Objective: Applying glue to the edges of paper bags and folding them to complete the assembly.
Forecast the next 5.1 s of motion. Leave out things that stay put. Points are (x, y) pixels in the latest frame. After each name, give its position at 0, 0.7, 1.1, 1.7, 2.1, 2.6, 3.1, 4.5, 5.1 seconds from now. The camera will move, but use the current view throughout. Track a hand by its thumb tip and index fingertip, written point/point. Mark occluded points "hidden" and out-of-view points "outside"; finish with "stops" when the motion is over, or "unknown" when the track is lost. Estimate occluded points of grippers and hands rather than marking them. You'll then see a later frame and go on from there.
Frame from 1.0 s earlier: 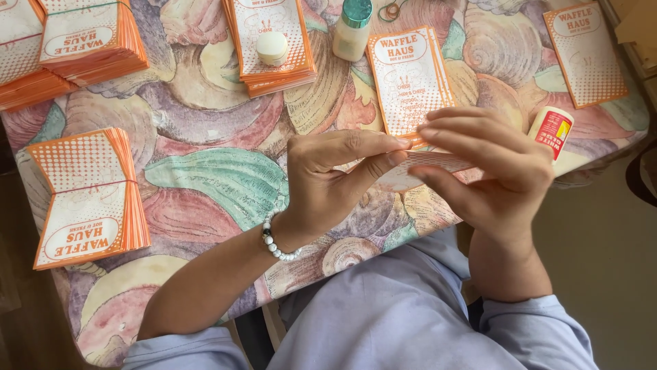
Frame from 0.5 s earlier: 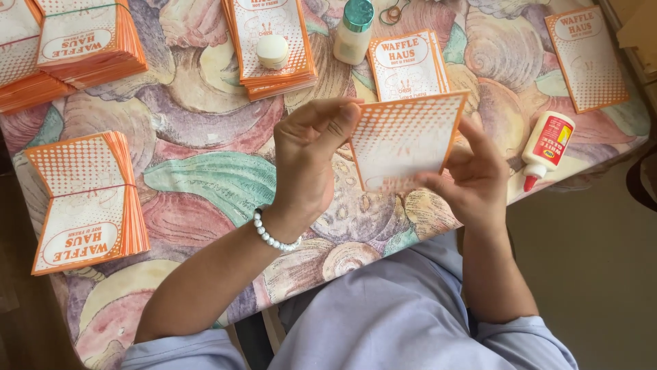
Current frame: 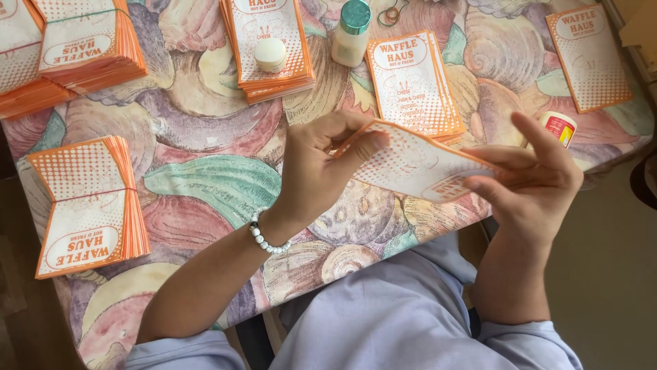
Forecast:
folded orange and white Waffle Haus paper bag: (416, 164) (435, 161) (428, 161) (407, 154) (421, 137) (580, 50) (574, 51) (577, 64) (577, 64)
unglued Waffle Haus paper bag: (413, 85) (413, 85) (413, 85) (413, 85) (413, 85) (413, 85) (413, 85) (405, 134) (405, 134)
white glue bottle with red nozzle: (554, 134) (554, 134) (554, 134) (554, 134) (554, 134) (554, 134) (554, 134) (554, 134) (541, 146)
left hand: (384, 138)/(377, 144) (375, 132)/(374, 124) (374, 135)/(371, 125) (367, 130)/(366, 121) (348, 114)/(347, 104) (386, 153)/(386, 137) (398, 181)/(397, 136) (370, 191)/(407, 151) (380, 191)/(391, 173)
right hand: (463, 189)/(514, 116) (496, 156)/(556, 111) (504, 147)/(514, 126) (475, 141)/(480, 140) (437, 216)/(424, 182) (577, 62)/(604, 31) (554, 69)/(578, 58) (410, 193)/(418, 148) (521, 146)/(576, 126)

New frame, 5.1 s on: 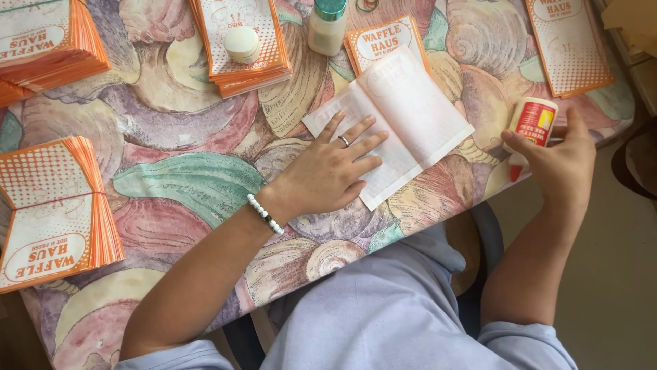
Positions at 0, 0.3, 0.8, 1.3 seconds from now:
unglued Waffle Haus paper bag: (390, 123) (384, 124) (379, 129) (375, 126)
white glue bottle with red nozzle: (530, 133) (556, 141) (415, 207) (434, 197)
left hand: (367, 183)/(378, 164) (369, 190)/(394, 160) (376, 201)/(399, 164) (377, 202)/(400, 163)
right hand: (509, 134)/(564, 111) (536, 147)/(554, 134) (400, 202)/(413, 189) (420, 187)/(435, 179)

